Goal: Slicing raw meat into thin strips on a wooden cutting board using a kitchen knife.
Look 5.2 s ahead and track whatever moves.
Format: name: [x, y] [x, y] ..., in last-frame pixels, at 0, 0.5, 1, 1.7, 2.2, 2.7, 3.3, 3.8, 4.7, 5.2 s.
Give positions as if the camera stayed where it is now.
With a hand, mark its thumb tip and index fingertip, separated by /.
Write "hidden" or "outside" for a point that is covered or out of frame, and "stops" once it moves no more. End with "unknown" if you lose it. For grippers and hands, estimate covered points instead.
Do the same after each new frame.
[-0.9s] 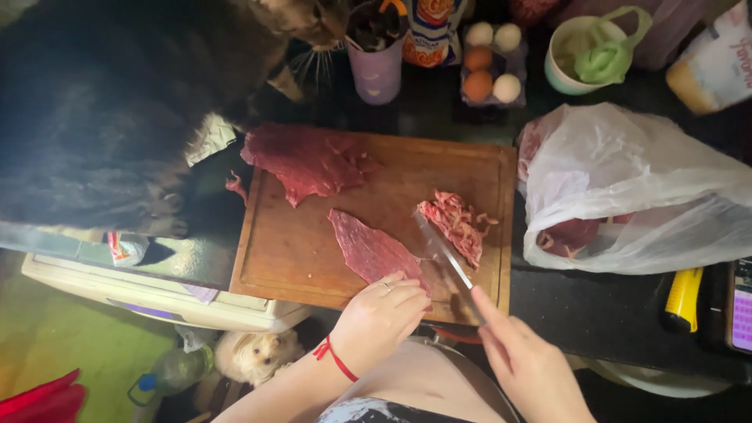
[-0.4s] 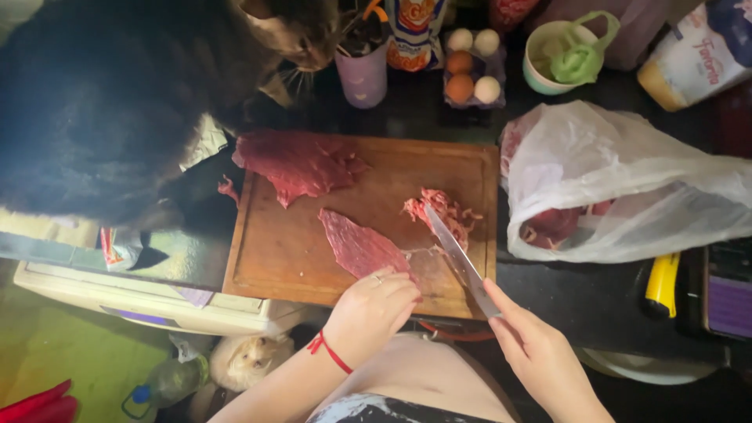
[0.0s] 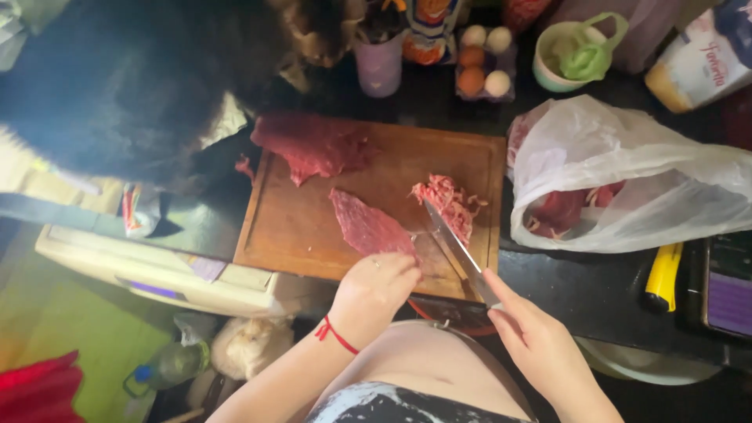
kitchen knife: [459, 254] [465, 255] [468, 261] [482, 276] [440, 254] [424, 236] [480, 261] [496, 277] hidden hidden
thin slice of raw meat: [370, 227] [368, 212] [385, 228] [399, 248] [402, 242] [403, 242] [404, 246] [402, 241] [339, 181] [339, 181]
left hand: [411, 275]/[416, 272] [362, 204]/[368, 196] [373, 196]/[384, 182] [373, 201]/[375, 190] [401, 245]/[411, 235] [399, 245]/[409, 235] [401, 237]/[404, 230] [383, 205]/[368, 181] outside outside
right hand: [495, 317]/[486, 271] [500, 309]/[485, 270] [502, 311]/[490, 270] [512, 337]/[501, 282] [475, 313]/[462, 268] [457, 293]/[444, 252] [524, 309]/[498, 263] [531, 340]/[520, 291] unknown

